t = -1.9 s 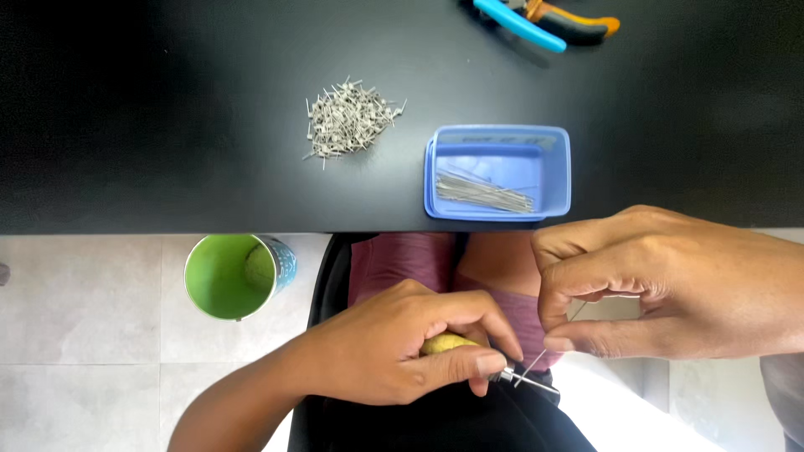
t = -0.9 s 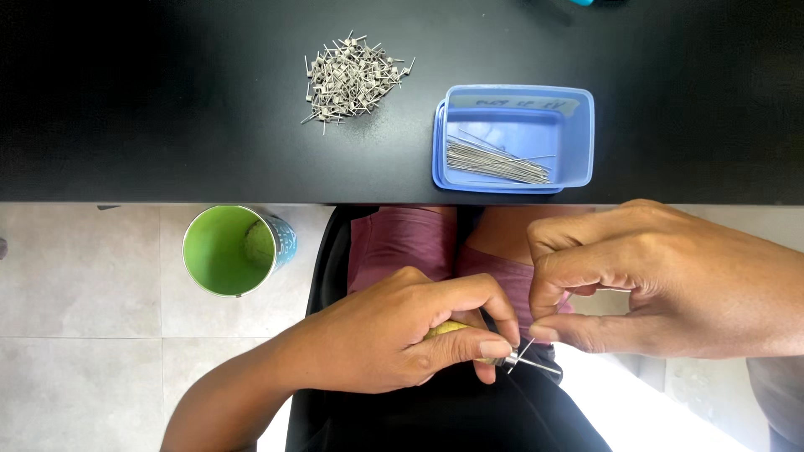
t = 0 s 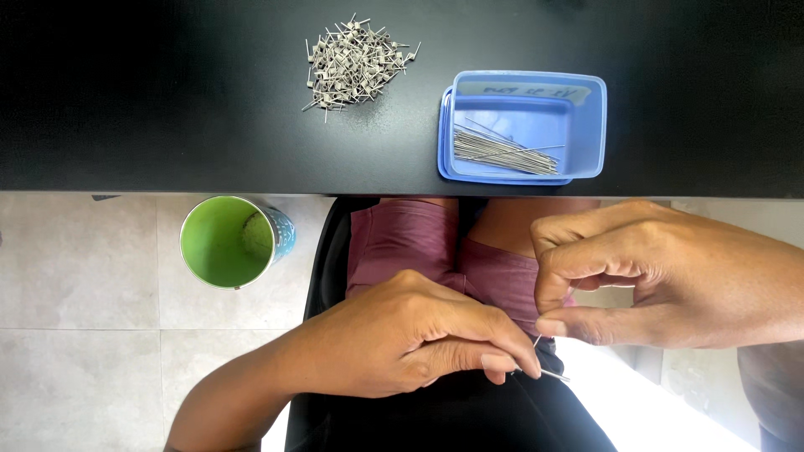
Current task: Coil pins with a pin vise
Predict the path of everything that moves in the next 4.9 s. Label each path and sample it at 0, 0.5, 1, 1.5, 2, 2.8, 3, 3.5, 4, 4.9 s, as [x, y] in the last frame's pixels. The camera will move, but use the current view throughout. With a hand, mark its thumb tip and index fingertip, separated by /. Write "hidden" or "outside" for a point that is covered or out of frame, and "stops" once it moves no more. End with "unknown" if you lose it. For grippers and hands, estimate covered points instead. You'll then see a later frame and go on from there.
yellow-handled pin vise: [484, 354] [444, 285] [454, 297] [480, 281] [492, 280] [456, 268] [487, 278] [490, 278] [412, 233] [417, 285]
dark metal coiling cylinder: hidden [593, 294] [542, 297] [557, 281] [557, 274] [555, 274] [562, 270] [564, 271] [562, 254] hidden
thin metal pin: [540, 336] [488, 232] [483, 254] [541, 260] [527, 299] [515, 293] [526, 261] [527, 274] [462, 243] hidden
left hand: [506, 361]/[537, 368] [471, 301]/[494, 286] [478, 315]/[503, 281] [491, 283]/[502, 278] [489, 274]/[511, 266] [480, 266]/[516, 264] [495, 275]/[498, 270] [499, 275]/[507, 264] [436, 215]/[405, 216] [442, 280]/[431, 269]
right hand: [540, 334]/[551, 343] [579, 322]/[582, 271] [548, 310]/[564, 299] [555, 321]/[558, 277] [566, 288]/[572, 263] [554, 308]/[556, 262] [559, 288]/[586, 259] [541, 295]/[566, 256] [561, 288]/[590, 255] [547, 155]/[554, 157]

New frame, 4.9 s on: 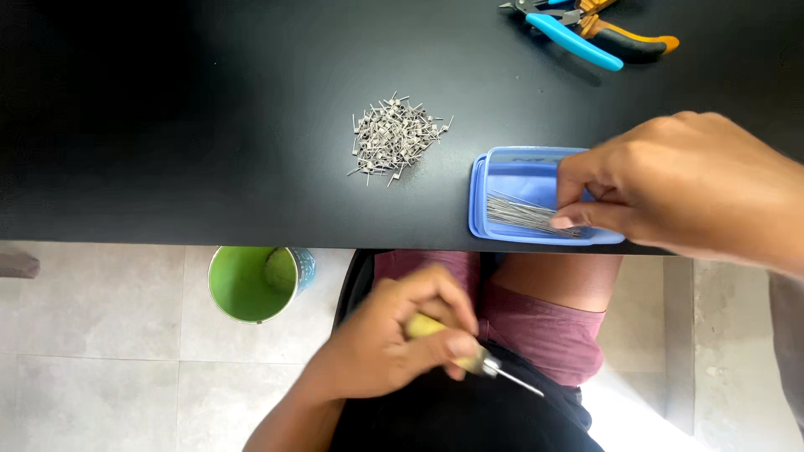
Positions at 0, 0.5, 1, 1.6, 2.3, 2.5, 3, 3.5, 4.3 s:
yellow-handled pin vise: [452, 345] [485, 363] [493, 385] [517, 416] [476, 338] [481, 338] [511, 339] [491, 318] [504, 323]
dark metal coiling cylinder: hidden hidden hidden hidden [607, 330] [569, 334] [582, 328] [585, 325] [588, 322]
thin metal pin: hidden [572, 379] [554, 392] [566, 402] [511, 284] [512, 292] [548, 333] [549, 363] [556, 324]
left hand: [476, 342]/[465, 329] [509, 383]/[527, 365] [523, 409]/[535, 395] [537, 432]/[568, 425] [502, 356]/[522, 333] [507, 361]/[526, 321] [521, 343]/[529, 325] [489, 323]/[548, 319] [512, 316]/[555, 306]
right hand: [569, 219]/[575, 220] [588, 377]/[593, 366] [562, 389]/[553, 379] [572, 398]/[569, 392] [610, 363]/[647, 327] [557, 386]/[598, 343] [596, 346]/[598, 328] [599, 338]/[601, 333] [608, 337]/[606, 331]

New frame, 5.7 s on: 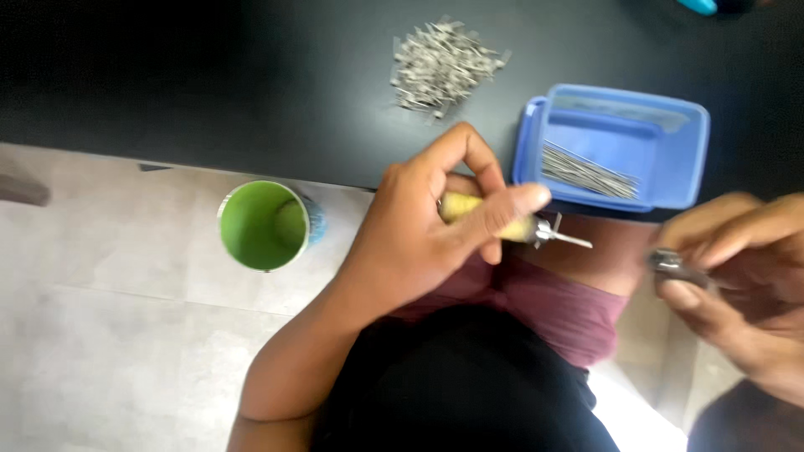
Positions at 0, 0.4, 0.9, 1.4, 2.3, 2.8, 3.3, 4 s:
yellow-handled pin vise: [498, 218] [370, 140] [482, 286] [518, 321] [533, 334] [530, 297] [524, 290] [560, 300]
dark metal coiling cylinder: [676, 269] hidden hidden hidden hidden [747, 238] [666, 300] [645, 302]
thin metal pin: hidden hidden hidden hidden [601, 342] [594, 242] [580, 235] [593, 330]
left hand: [537, 199]/[495, 205] [392, 94]/[355, 125] [516, 283]/[496, 277] [542, 316]/[543, 320] [566, 359]/[576, 349] [558, 316]/[580, 305] [558, 311]/[575, 290] [590, 313]/[603, 283]
right hand: [674, 291]/[709, 258] [655, 156]/[632, 147] [629, 174]/[635, 175] [626, 179]/[642, 181] [595, 344]/[613, 357] [693, 257]/[699, 246] [653, 330]/[703, 293] [664, 329]/[669, 300]

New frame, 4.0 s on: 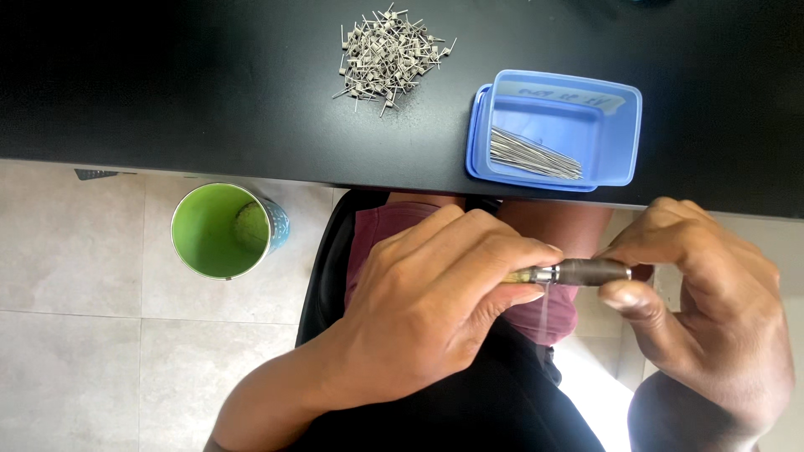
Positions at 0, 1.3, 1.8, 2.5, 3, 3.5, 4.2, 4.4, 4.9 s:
yellow-handled pin vise: [513, 275] [526, 253] [519, 253] [514, 244] [379, 148] [397, 223] [485, 286] [484, 302] [491, 316]
dark metal coiling cylinder: [593, 272] [590, 252] [591, 251] [595, 256] [696, 162] [687, 162] [673, 161] [663, 183] [639, 233]
thin metal pin: [545, 301] [556, 253] [558, 238] [564, 251] [493, 164] [432, 90] stops
thin metal pin: hidden hidden hidden hidden hidden hidden [556, 210] [567, 306] [550, 315]
left hand: [540, 284]/[551, 255] [524, 251]/[542, 238] [526, 245]/[533, 241] [537, 265]/[530, 235] [401, 107]/[368, 128] [424, 201]/[400, 201] [510, 309]/[525, 292] [515, 316]/[525, 310] [521, 342]/[534, 329]
right hand: [610, 295]/[615, 269] [585, 269]/[616, 239] [591, 276]/[611, 237] [604, 267]/[596, 278] [657, 160]/[623, 140] [559, 152]/[575, 162] [595, 217]/[603, 223] [576, 295]/[581, 298] [552, 314]/[559, 323]

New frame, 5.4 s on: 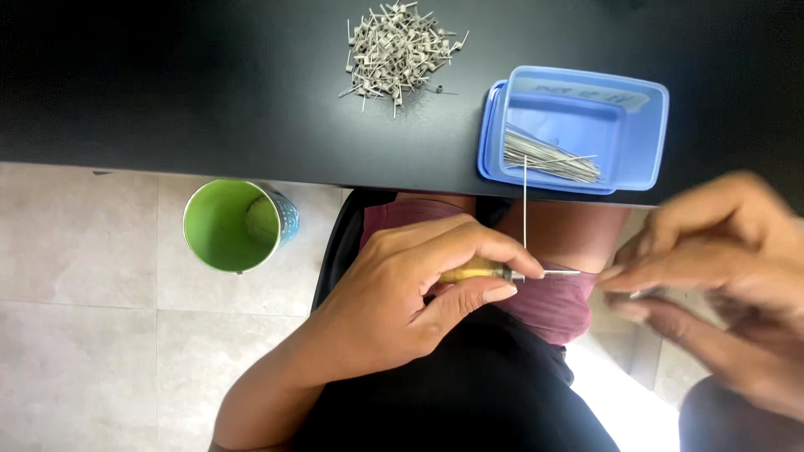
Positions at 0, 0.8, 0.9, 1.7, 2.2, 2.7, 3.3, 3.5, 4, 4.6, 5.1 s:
yellow-handled pin vise: [477, 270] [506, 283] [521, 284] [525, 266] [540, 270] [531, 266] [531, 267] [522, 254] [337, 133] [450, 266] [494, 288]
dark metal coiling cylinder: [638, 291] [598, 285] [606, 279] [612, 266] [610, 268] [606, 262] [611, 261] [615, 267] hidden hidden hidden
thin metal pin: [525, 210] [557, 282] [551, 331] [586, 242] [572, 268] [572, 249] [569, 260] [580, 258] hidden hidden hidden
left hand: [510, 286]/[529, 273] [537, 300]/[552, 265] [551, 295]/[558, 265] [523, 253]/[569, 248] [537, 264]/[564, 255] [531, 259]/[542, 255] [547, 266]/[545, 260] [552, 283]/[518, 250] [370, 85]/[315, 114] [481, 259]/[453, 248] [513, 298]/[517, 284]
right hand: [618, 313]/[612, 278] [612, 310]/[647, 275] [618, 306]/[633, 269] [612, 280]/[652, 258] [602, 287]/[633, 256] [603, 291]/[626, 247] [595, 286]/[602, 253] [609, 278]/[601, 279] [623, 146]/[592, 145] [591, 161]/[595, 154] [594, 156]/[608, 152]

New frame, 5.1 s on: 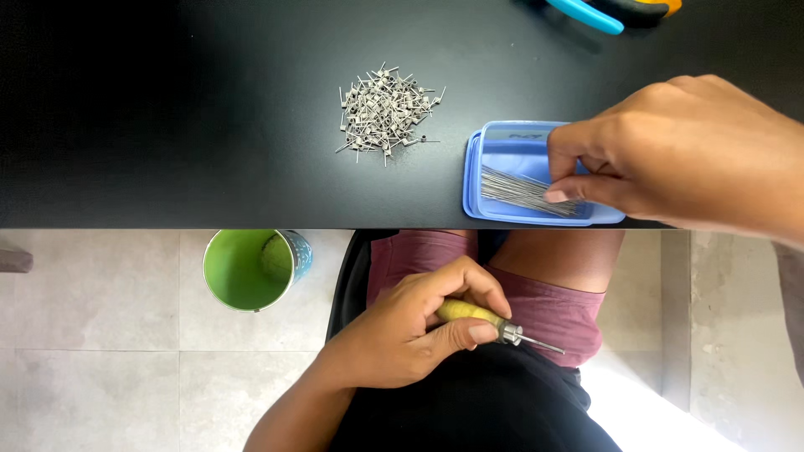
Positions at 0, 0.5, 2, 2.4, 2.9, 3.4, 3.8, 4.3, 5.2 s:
yellow-handled pin vise: [477, 318] [473, 335] [502, 369] [495, 358] [470, 349] [476, 359] [479, 361] [492, 378] [470, 313]
dark metal coiling cylinder: hidden hidden [600, 282] [590, 292] [641, 292] hidden hidden hidden [562, 307]
thin metal pin: hidden hidden [554, 322] [541, 295] [581, 330] [553, 344] [552, 342] [567, 337] [497, 265]
left hand: [493, 327]/[500, 313] [499, 344]/[514, 333] [513, 380]/[537, 370] [501, 363]/[527, 358] [498, 367]/[509, 334] [504, 374]/[516, 364] [506, 377]/[516, 367] [518, 393]/[546, 387] [494, 333]/[512, 294]
right hand: [565, 189]/[579, 184] [576, 312]/[585, 315] [534, 346]/[564, 361] [533, 340]/[546, 347] [580, 344]/[599, 350] [546, 355]/[562, 368] [545, 355]/[560, 366] [552, 359]/[568, 367] [551, 344]/[590, 308]

